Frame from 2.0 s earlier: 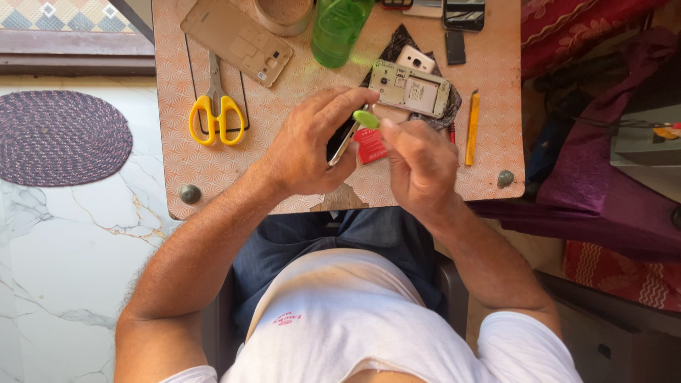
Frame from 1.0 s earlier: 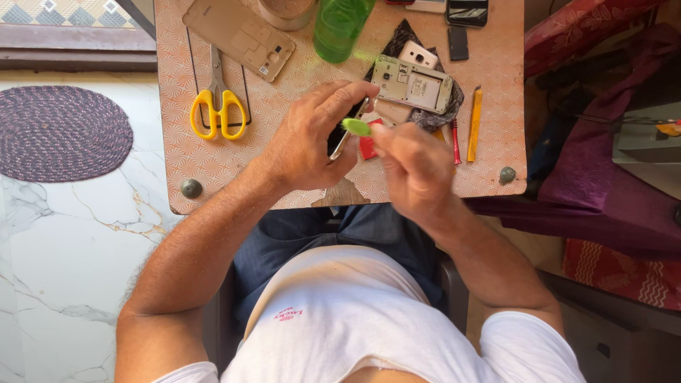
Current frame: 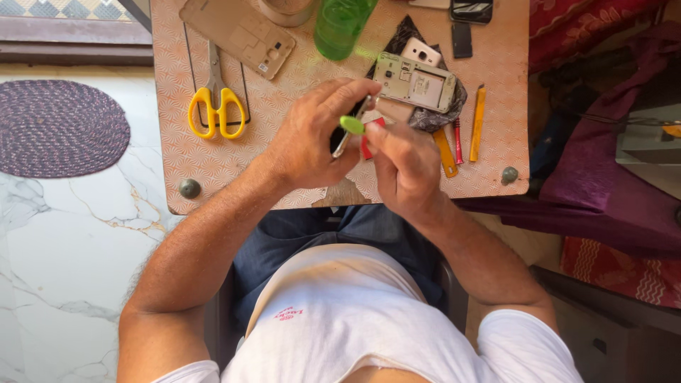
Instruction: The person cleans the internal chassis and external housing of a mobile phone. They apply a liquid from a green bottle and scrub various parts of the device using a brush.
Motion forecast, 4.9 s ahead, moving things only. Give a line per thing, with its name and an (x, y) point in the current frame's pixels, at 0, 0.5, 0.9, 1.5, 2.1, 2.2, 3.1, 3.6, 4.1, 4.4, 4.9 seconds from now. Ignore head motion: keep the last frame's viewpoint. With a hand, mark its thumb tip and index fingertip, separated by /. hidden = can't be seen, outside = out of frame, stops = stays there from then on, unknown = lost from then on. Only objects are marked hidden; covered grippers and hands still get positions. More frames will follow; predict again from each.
smartphone with back cover removed: (345, 134) (342, 132) (340, 125) (341, 123) (340, 125) (343, 123) (338, 133) (341, 130) (331, 113) (341, 135) (330, 138)
green toothbrush: (364, 130) (366, 126) (388, 136) (370, 134) (371, 124) (369, 131) (363, 135) (367, 126) (391, 135) (421, 101) (345, 132)
left hand: (351, 143)/(373, 86) (350, 141)/(372, 85) (343, 142)/(367, 83) (342, 143)/(367, 82) (342, 141)/(368, 84) (343, 141)/(370, 84) (341, 142)/(367, 87) (343, 139)/(367, 82) (269, 97)/(304, 44) (223, 81)/(352, 93) (316, 164)/(358, 134)
right hand: (371, 138)/(371, 127) (374, 136)/(375, 123) (394, 136)/(385, 116) (377, 147)/(376, 133) (376, 140)/(380, 125) (373, 143)/(376, 131) (372, 144)/(372, 133) (381, 137)/(380, 126) (391, 127)/(391, 110) (390, 120)/(388, 86) (365, 136)/(350, 121)

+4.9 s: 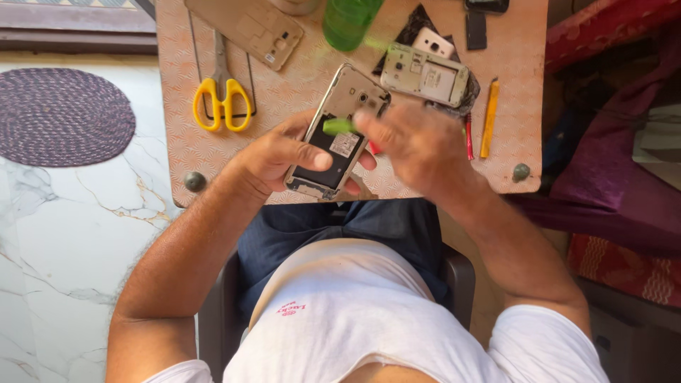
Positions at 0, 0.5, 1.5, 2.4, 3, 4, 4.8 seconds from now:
green toothbrush: (353, 127) (373, 111) (379, 120) (399, 108) (386, 113) (361, 128) (363, 123)
left hand: (323, 160)/(366, 129) (332, 170)/(366, 126) (318, 165)/(355, 123) (314, 164)/(353, 128) (316, 167)/(356, 130) (331, 171)/(364, 117) (333, 174)/(363, 122)
right hand: (374, 131)/(359, 116) (379, 103)/(369, 99) (383, 123)/(381, 113) (401, 111)/(401, 98) (386, 117)/(387, 107) (369, 126)/(360, 120) (378, 121)/(364, 112)

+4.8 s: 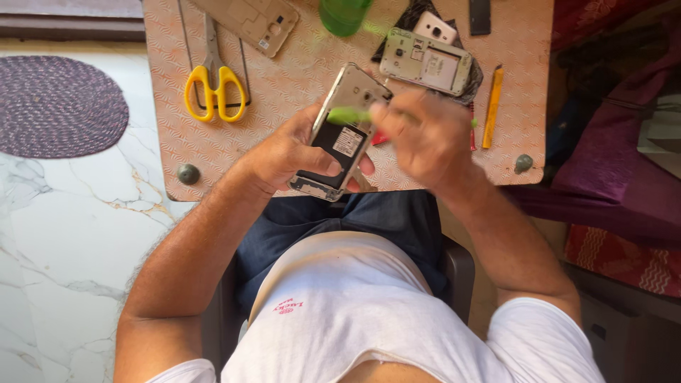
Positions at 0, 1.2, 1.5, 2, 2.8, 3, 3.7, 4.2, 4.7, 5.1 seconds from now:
smartphone with back cover removed: (342, 133) (344, 125) (347, 124) (346, 127) (345, 127) (341, 124) (348, 130) (342, 129) (333, 131) (339, 149)
green toothbrush: (368, 116) (371, 114) (357, 122) (356, 124) (359, 119) (373, 120) (360, 124) (373, 125) (383, 113) (414, 117)
left hand: (336, 170)/(368, 114) (342, 163)/(370, 104) (349, 162)/(369, 96) (347, 163)/(367, 95) (342, 163)/(364, 97) (341, 160)/(364, 101) (344, 165)/(367, 106) (335, 161)/(365, 106) (321, 163)/(363, 109) (317, 174)/(363, 121)
right hand: (384, 114)/(370, 105) (384, 123)/(380, 107) (378, 135)/(362, 115) (377, 131)/(362, 119) (385, 115)/(369, 102) (392, 120)/(375, 107) (379, 131)/(366, 116) (388, 125)/(375, 114) (395, 112)/(382, 104) (416, 131)/(404, 104)

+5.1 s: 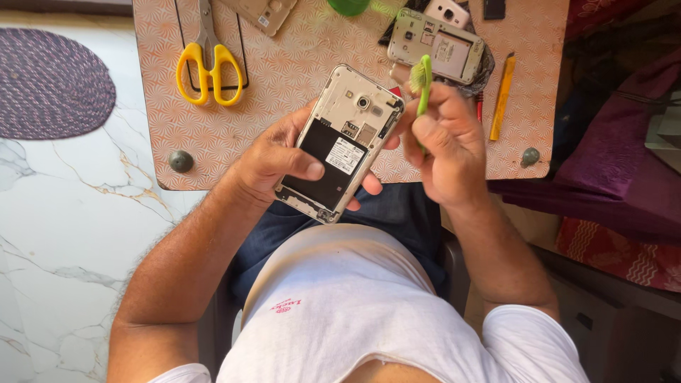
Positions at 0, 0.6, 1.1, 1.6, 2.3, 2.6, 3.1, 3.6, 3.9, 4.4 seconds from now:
smartphone with back cover removed: (340, 143) (342, 148) (343, 154) (318, 144) (309, 139) (312, 142) (312, 147) (322, 148) stops
green toothbrush: (422, 109) (412, 114) (411, 118) (397, 113) (379, 118) (396, 118) (392, 122) (363, 134) (360, 129) (362, 122)
left hand: (317, 171)/(367, 111) (329, 151)/(354, 125) (342, 146)/(348, 141) (299, 146)/(360, 121) (287, 122)/(350, 120) (288, 121)/(352, 125) (291, 155)/(350, 134) (306, 177)/(356, 91) (312, 180)/(360, 93) (318, 181)/(361, 103)
right hand: (424, 123)/(412, 93) (384, 136)/(390, 100) (376, 145)/(385, 101) (393, 125)/(399, 100) (398, 121)/(382, 110) (407, 114)/(395, 108) (410, 120)/(396, 117) (389, 134)/(365, 124) (380, 124)/(362, 120) (384, 122)/(360, 112)

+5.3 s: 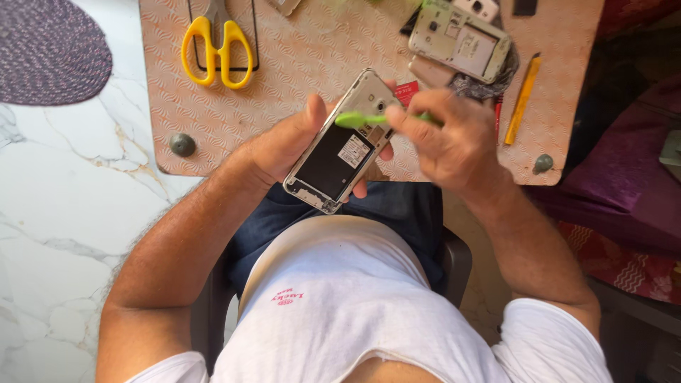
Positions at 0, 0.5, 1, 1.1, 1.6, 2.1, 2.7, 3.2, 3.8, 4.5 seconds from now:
smartphone with back cover removed: (343, 141) (348, 139) (347, 142) (347, 140) (346, 139) (349, 138) (351, 135) (352, 131) (343, 131) (337, 125)
green toothbrush: (384, 120) (380, 129) (392, 110) (382, 123) (379, 122) (379, 123) (391, 122) (391, 120) (400, 130) (398, 135)
left hand: (304, 98)/(389, 116) (296, 76)/(391, 97) (301, 73)/(392, 109) (299, 70)/(395, 107) (297, 70)/(390, 102) (304, 75)/(391, 107) (303, 74)/(389, 91) (301, 68)/(394, 77) (286, 68)/(384, 75) (275, 61)/(383, 67)
right hand: (408, 117)/(388, 109) (404, 127)/(385, 121) (409, 112)/(396, 101) (400, 122)/(384, 113) (402, 129)/(382, 114) (403, 129)/(385, 117) (400, 126)/(396, 114) (402, 125)/(396, 113) (414, 132)/(404, 120) (411, 137)/(404, 128)

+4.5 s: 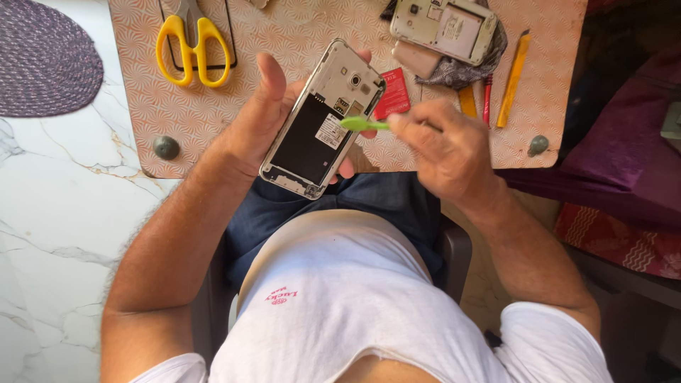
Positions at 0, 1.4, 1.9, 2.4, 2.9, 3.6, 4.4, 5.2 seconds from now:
smartphone with back cover removed: (322, 119) (357, 137) (371, 101) (335, 121) (342, 157) (343, 154) (350, 143) (346, 142)
green toothbrush: (386, 126) (443, 97) (452, 87) (415, 69) (431, 119) (425, 107) (410, 78) (399, 99)
left hand: (251, 57)/(367, 58) (363, 161)/(378, 85) (372, 149)/(344, 64) (319, 137)/(368, 98) (322, 165)/(380, 139) (325, 159)/(380, 131) (354, 152)/(377, 114) (345, 149)/(370, 84)
right hand: (401, 127)/(392, 119) (445, 112)/(454, 93) (405, 101)/(404, 83) (408, 91)/(403, 69) (427, 136)/(424, 108) (422, 126)/(419, 98) (388, 96)/(379, 94) (419, 105)/(397, 89)

